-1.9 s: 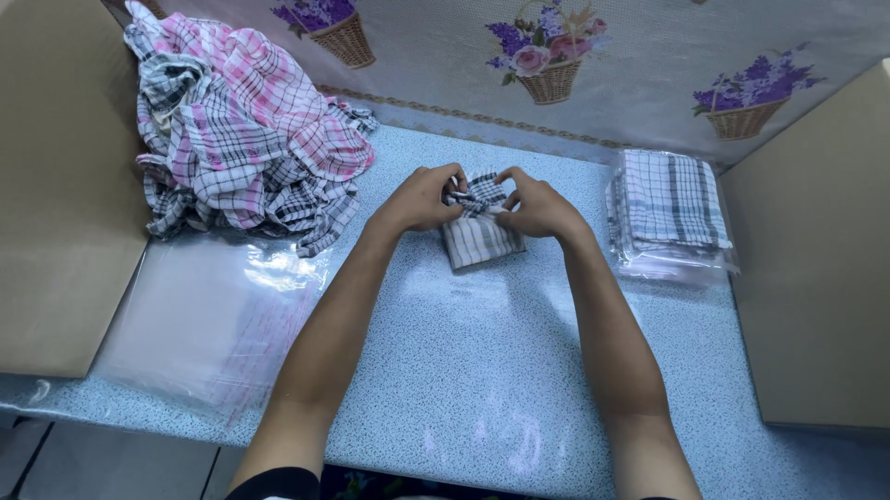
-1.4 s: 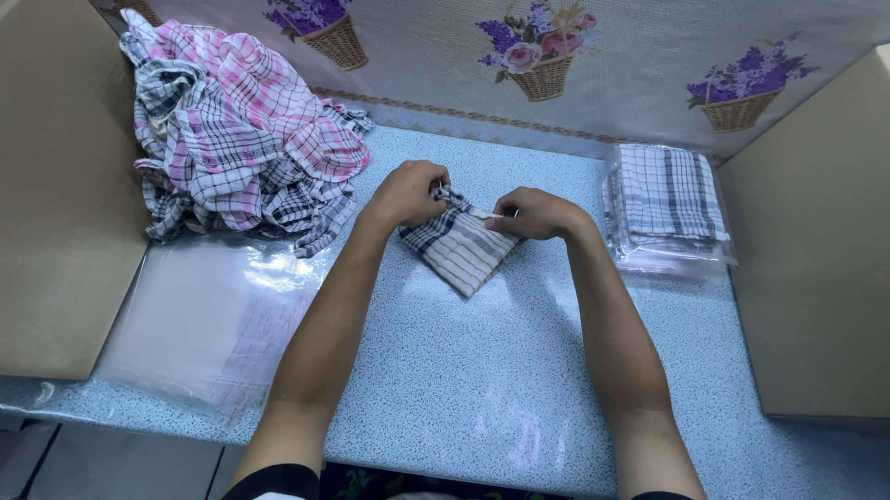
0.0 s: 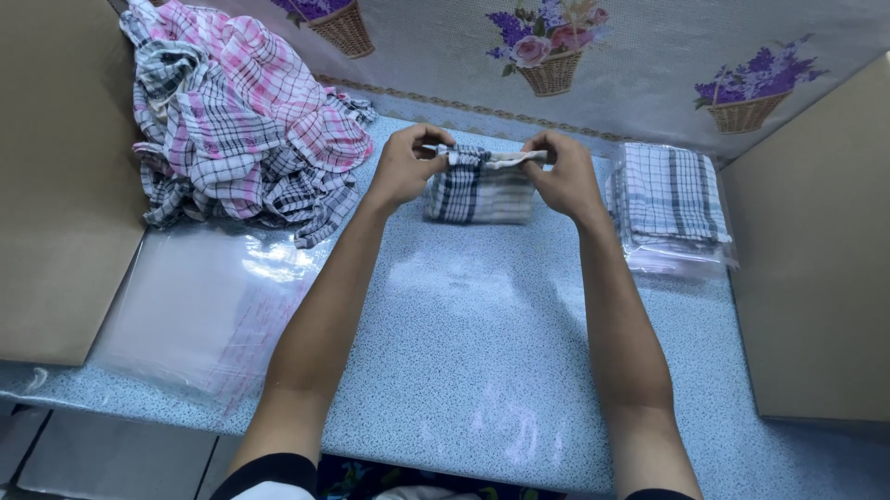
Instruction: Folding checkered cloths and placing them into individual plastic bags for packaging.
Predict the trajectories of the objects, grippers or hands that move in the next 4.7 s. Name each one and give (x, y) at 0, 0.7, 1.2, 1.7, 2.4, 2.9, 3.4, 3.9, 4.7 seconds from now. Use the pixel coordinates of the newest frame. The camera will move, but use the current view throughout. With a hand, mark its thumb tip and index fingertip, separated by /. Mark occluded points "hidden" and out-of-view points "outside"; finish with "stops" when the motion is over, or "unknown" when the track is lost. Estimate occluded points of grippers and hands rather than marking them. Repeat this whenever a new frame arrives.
left hand: (446, 160)/(454, 141) (434, 165)/(454, 152) (443, 147)/(448, 139) (444, 189)/(443, 172) (430, 163)/(438, 125) (446, 176)/(451, 158) (474, 192)/(458, 162) (484, 214)/(453, 162) (441, 184)/(454, 145)
right hand: (522, 164)/(522, 154) (522, 160)/(521, 153) (522, 159)/(525, 150) (528, 181)/(526, 158) (522, 176)/(520, 154) (511, 179)/(509, 151) (471, 188)/(481, 165) (474, 169)/(489, 137) (502, 168)/(510, 156)

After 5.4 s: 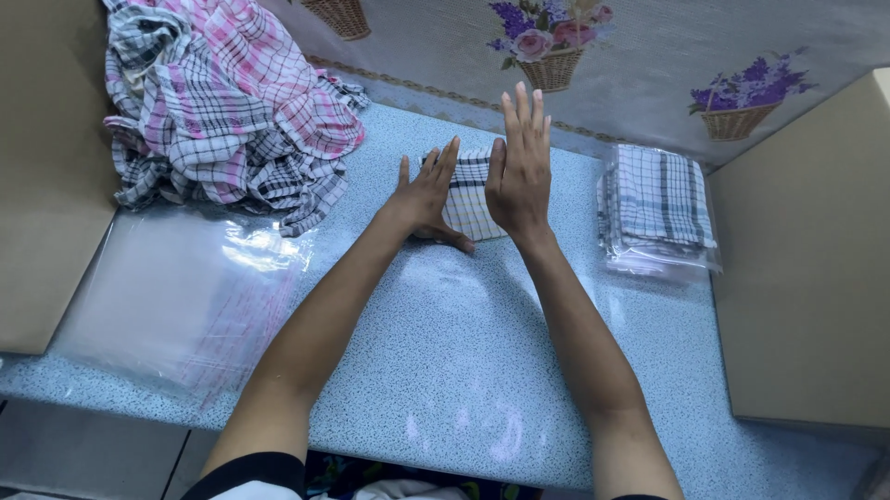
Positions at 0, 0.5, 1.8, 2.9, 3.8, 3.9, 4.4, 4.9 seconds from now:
black and white checkered cloth: (469, 197) (462, 198) (480, 186) (481, 196) (481, 196) (481, 196) (482, 193) (499, 201)
clear plastic bag: hidden hidden hidden (210, 328) (450, 193) (461, 169) (303, 109) (344, 79)
left hand: (474, 254)/(455, 141) (477, 252)/(451, 157) (490, 218)/(462, 162) (218, 294)/(211, 262) (455, 180)/(455, 96) (468, 155)/(497, 87) (262, 17)/(273, 3) (412, 100)/(417, 98)
right hand: (500, 139)/(505, 95) (462, 182)/(479, 155) (484, 177)/(494, 154) (272, 281)/(276, 253) (475, 150)/(477, 137) (488, 145)/(485, 131) (473, 194)/(476, 143) (508, 185)/(519, 156)

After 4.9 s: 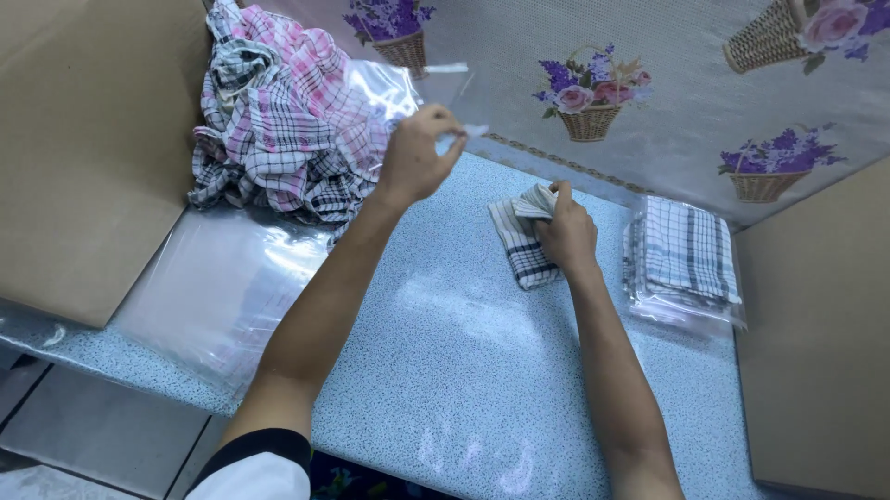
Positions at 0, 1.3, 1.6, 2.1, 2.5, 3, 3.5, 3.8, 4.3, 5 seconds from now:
black and white checkered cloth: (528, 236) (529, 247) (525, 252) (560, 230) (523, 248) (507, 252) (517, 249) (516, 251) (516, 244) (518, 234)
clear plastic bag: (403, 114) (466, 192) (463, 194) (459, 188) (462, 189) (460, 185) (460, 172) (472, 165) (491, 154) (502, 144)
left hand: (460, 137)/(465, 136) (473, 196)/(480, 198) (471, 204)/(476, 207) (482, 200)/(469, 229) (484, 224)/(470, 236) (478, 211)/(481, 200) (497, 204)/(503, 202) (503, 199)/(511, 198) (514, 200)/(520, 202) (514, 201)/(523, 204)
right hand: (538, 222)/(552, 196) (556, 208)/(559, 200) (511, 233)/(528, 225) (557, 226)/(556, 209) (515, 244)/(508, 225) (494, 250)/(488, 215) (519, 200)/(530, 193) (520, 204)/(525, 202) (537, 190)/(532, 197) (542, 184)/(541, 189)

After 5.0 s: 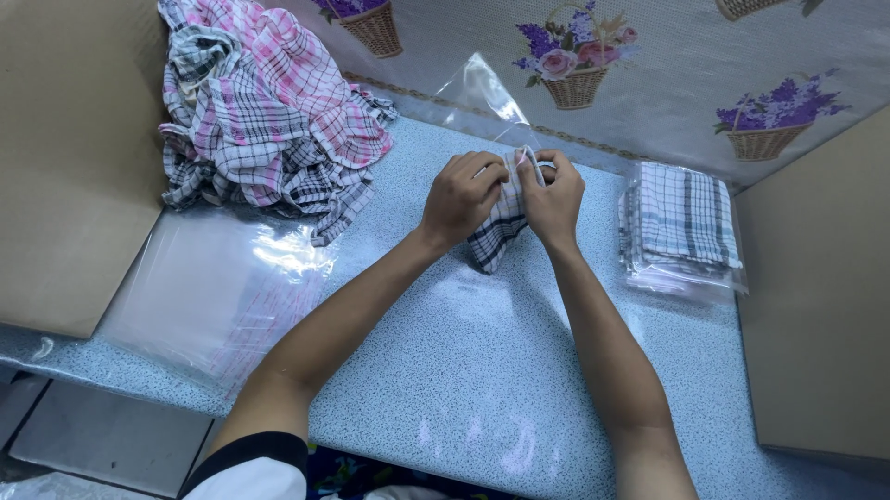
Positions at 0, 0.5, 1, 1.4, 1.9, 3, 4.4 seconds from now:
black and white checkered cloth: (502, 212) (490, 213) (504, 209) (500, 215) (502, 215) (486, 172) (471, 187)
clear plastic bag: (480, 118) (469, 119) (476, 116) (471, 120) (475, 121) (490, 110) (463, 157)
left hand: (497, 178)/(505, 180) (475, 166)/(485, 167) (492, 160)/(503, 160) (480, 160)/(502, 154) (486, 168)/(508, 163) (487, 159)/(473, 146) (456, 185)/(462, 178)
right hand: (525, 158)/(525, 163) (515, 168)/(522, 164) (523, 160)/(539, 138) (519, 168)/(523, 163) (519, 159)/(538, 138) (507, 166)/(533, 130) (466, 227)/(466, 208)

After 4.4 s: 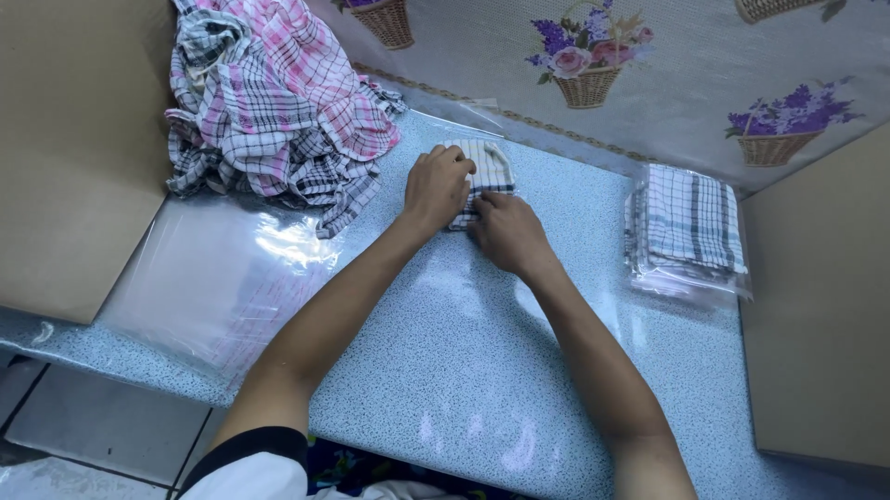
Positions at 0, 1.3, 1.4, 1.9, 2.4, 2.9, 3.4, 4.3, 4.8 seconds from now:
black and white checkered cloth: (480, 183) (492, 207) (492, 211) (492, 214) (493, 213) (494, 213) (498, 223) (512, 151) (517, 135)
clear plastic bag: (473, 153) (471, 158) (471, 160) (484, 169) (485, 170) (488, 178) (495, 204) (508, 173) (513, 160)
left hand: (464, 181)/(471, 174) (500, 170)/(502, 167) (501, 175)/(503, 172) (500, 188)/(504, 182) (499, 184)/(500, 180) (481, 201)/(486, 191) (495, 228)/(495, 205) (487, 136)/(485, 94) (495, 132)/(474, 43)
right hand: (474, 224)/(474, 205) (511, 198)/(495, 178) (510, 200)/(497, 177) (502, 212)/(509, 189) (495, 216)/(505, 172) (516, 213)/(504, 190) (520, 214)/(518, 182) (551, 174)/(571, 186) (551, 159)/(557, 125)

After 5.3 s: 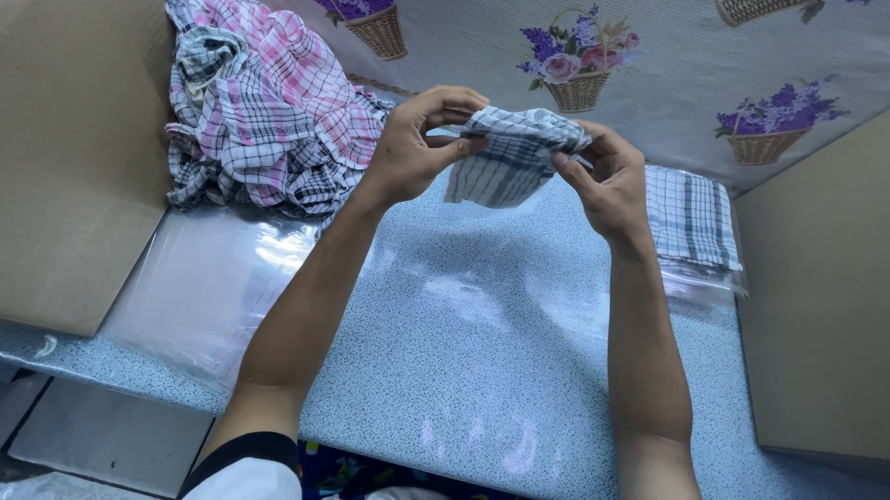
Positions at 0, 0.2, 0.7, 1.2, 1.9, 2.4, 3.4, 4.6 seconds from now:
black and white checkered cloth: (510, 153) (512, 158) (504, 179) (485, 183) (490, 196) (506, 172) (497, 213) (492, 220)
clear plastic bag: (506, 169) (508, 173) (503, 184) (488, 183) (491, 195) (506, 174) (497, 218) (493, 226)
left hand: (487, 143)/(485, 109) (488, 150)/(484, 88) (492, 139)/(489, 116) (485, 135)/(479, 116) (483, 150)/(470, 100) (481, 148)/(487, 101) (491, 213)/(497, 176) (494, 222)/(493, 189)
right hand: (554, 158)/(558, 127) (558, 150)/(569, 110) (563, 144)/(558, 126) (544, 163)/(545, 148) (549, 166)/(563, 141) (641, 127)/(606, 107) (498, 194)/(499, 167) (491, 207)/(496, 181)

